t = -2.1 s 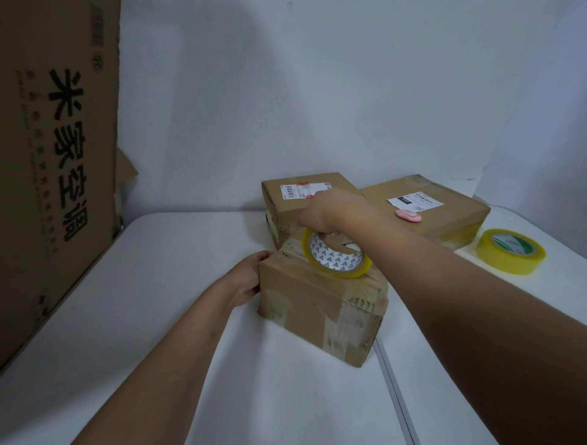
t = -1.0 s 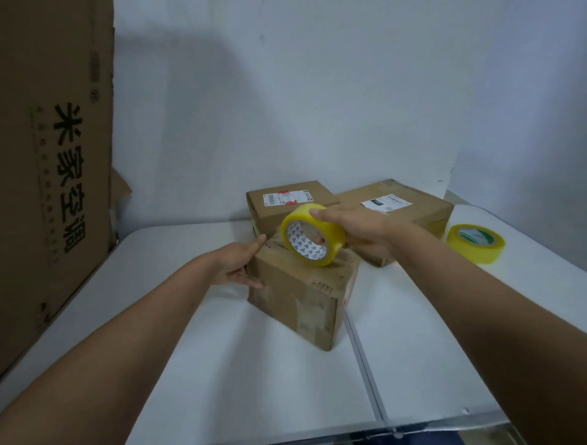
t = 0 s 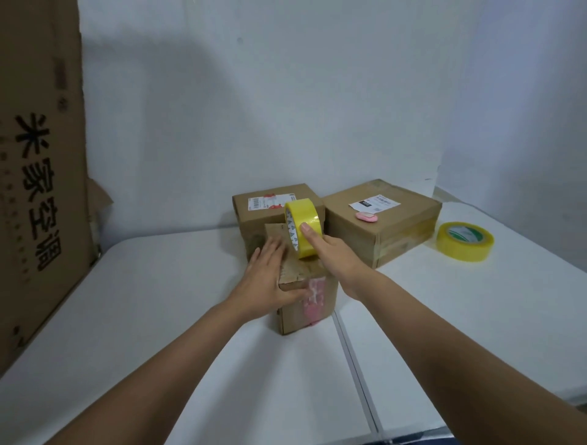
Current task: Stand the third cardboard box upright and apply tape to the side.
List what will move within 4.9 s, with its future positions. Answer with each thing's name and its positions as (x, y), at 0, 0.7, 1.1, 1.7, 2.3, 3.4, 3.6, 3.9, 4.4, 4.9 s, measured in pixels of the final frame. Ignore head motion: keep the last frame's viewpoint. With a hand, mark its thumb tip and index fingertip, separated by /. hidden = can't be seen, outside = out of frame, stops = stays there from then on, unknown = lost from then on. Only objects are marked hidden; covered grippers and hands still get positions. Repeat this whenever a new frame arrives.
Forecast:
small cardboard box with pink tape: (303, 283) (302, 286) (302, 268) (304, 269) (311, 268) (307, 271) (307, 271) (307, 269) (301, 269) (294, 273)
yellow tape roll with white patterned core: (304, 228) (311, 257) (322, 300) (324, 317) (325, 331) (325, 331) (325, 331) (325, 331) (325, 317) (318, 238)
left hand: (311, 288)/(285, 237) (307, 287)/(291, 238) (304, 282)/(282, 237) (311, 283)/(284, 235) (301, 267)/(291, 234) (294, 229)/(300, 222) (299, 235)/(305, 225) (303, 244)/(310, 231) (301, 290)/(303, 247) (282, 234)/(284, 225)
right hand: (300, 223)/(298, 241) (312, 224)/(301, 257) (319, 264)/(310, 292) (318, 285)/(313, 308) (312, 235)/(313, 226) (312, 235)/(307, 216) (311, 236)/(308, 217) (313, 235)/(311, 216) (332, 269)/(329, 308) (320, 192)/(306, 225)

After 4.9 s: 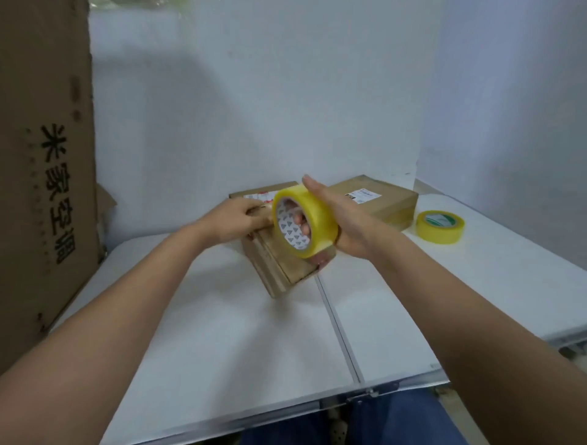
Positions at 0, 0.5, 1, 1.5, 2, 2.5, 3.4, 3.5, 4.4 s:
small cardboard box with pink tape: (284, 252) (289, 274) (292, 272) (288, 259) (288, 258) (290, 256) (293, 278) (289, 277) (289, 275)
yellow tape roll with white patterned core: (304, 221) (279, 200) (281, 199) (308, 258) (309, 276) (306, 287) (298, 240) (303, 243) (283, 227)
left hand: (273, 218)/(274, 212) (259, 206)/(264, 203) (293, 250)/(272, 209) (282, 242)/(267, 211) (288, 244)/(264, 212) (286, 255)/(265, 211) (260, 230)/(265, 234) (235, 207)/(252, 224) (259, 202)/(263, 197)
right hand: (300, 178)/(291, 207) (278, 178)/(268, 189) (276, 179)/(269, 195) (295, 215)/(287, 241) (298, 238)/(290, 261) (297, 253)/(294, 274) (287, 222)/(288, 247) (296, 225)/(293, 254) (274, 196)/(277, 229)

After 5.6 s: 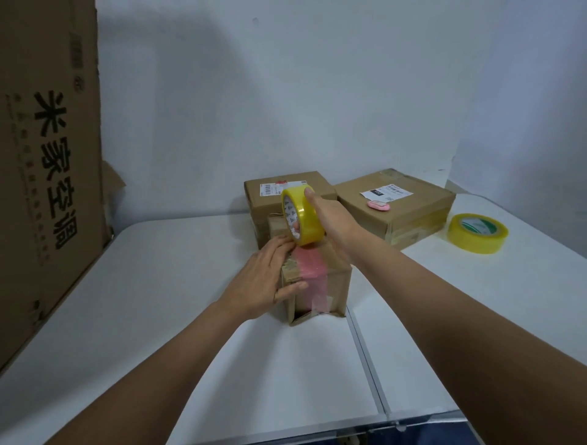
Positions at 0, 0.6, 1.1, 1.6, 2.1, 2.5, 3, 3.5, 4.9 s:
small cardboard box with pink tape: (310, 271) (304, 255) (306, 255) (306, 256) (311, 254) (307, 249) (308, 254) (307, 251) (306, 246)
yellow tape roll with white patterned core: (302, 215) (345, 286) (338, 308) (338, 315) (335, 312) (331, 306) (346, 341) (349, 334) (350, 326)
left hand: (308, 280)/(294, 241) (308, 265)/(292, 230) (306, 265)/(292, 230) (308, 267)/(292, 236) (298, 216)/(299, 205) (318, 250)/(324, 236) (322, 254)/(323, 233) (325, 256)/(325, 228) (323, 253)/(324, 228)
right hand: (307, 187)/(298, 211) (340, 246)/(331, 269) (338, 278)/(332, 296) (333, 288)/(328, 301) (323, 253)/(333, 282) (322, 251)/(325, 283) (335, 293)/(342, 320) (336, 301)/(338, 315) (373, 204)/(367, 211)

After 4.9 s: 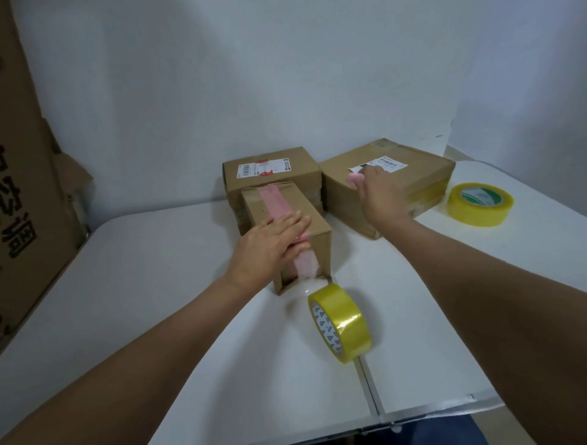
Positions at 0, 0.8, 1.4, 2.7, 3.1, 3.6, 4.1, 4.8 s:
yellow tape roll with white patterned core: (338, 322) (338, 322) (313, 317) (305, 322) stops
small pink box cutter: (356, 178) (301, 207) (298, 204) (298, 204) (310, 192) (320, 249) (303, 267) (363, 250)
left hand: (305, 242)/(306, 214) (280, 267)/(279, 271) (310, 310)/(321, 313) (299, 283)/(301, 301) (301, 286)/(303, 293) (296, 286)/(299, 290) (296, 287)/(298, 289) (303, 287)/(301, 289)
right hand: (362, 182)/(355, 190) (303, 244)/(297, 224) (295, 251)/(295, 222) (295, 257)/(296, 219) (310, 211)/(304, 201) (316, 249)/(316, 246) (297, 267)/(311, 266) (357, 248)/(360, 255)

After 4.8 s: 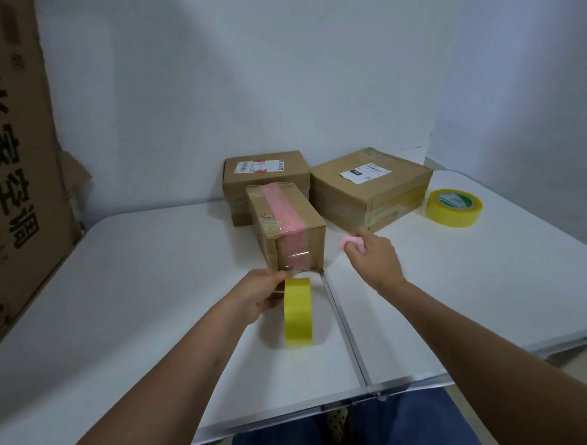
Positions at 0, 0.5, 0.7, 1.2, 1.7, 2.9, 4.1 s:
small cardboard box with pink tape: (286, 227) (277, 228) (284, 228) (276, 233) (285, 234) (281, 227) (291, 232)
yellow tape roll with white patterned core: (297, 311) (252, 286) (237, 276) (235, 271) (244, 271) (233, 274) (233, 274)
small pink box cutter: (352, 243) (277, 218) (256, 221) (284, 216) (347, 271) (358, 274) hidden
left hand: (298, 276)/(297, 279) (230, 292)/(232, 296) (211, 288)/(211, 294) (207, 293)/(201, 292) (227, 254)/(237, 242) (292, 229)/(294, 206) (267, 243)/(283, 219)
right hand: (348, 241)/(350, 248) (277, 217)/(277, 215) (253, 219)/(251, 215) (283, 217)/(280, 218) (347, 271)/(351, 264) (309, 270)/(299, 270) (352, 252)/(335, 234)

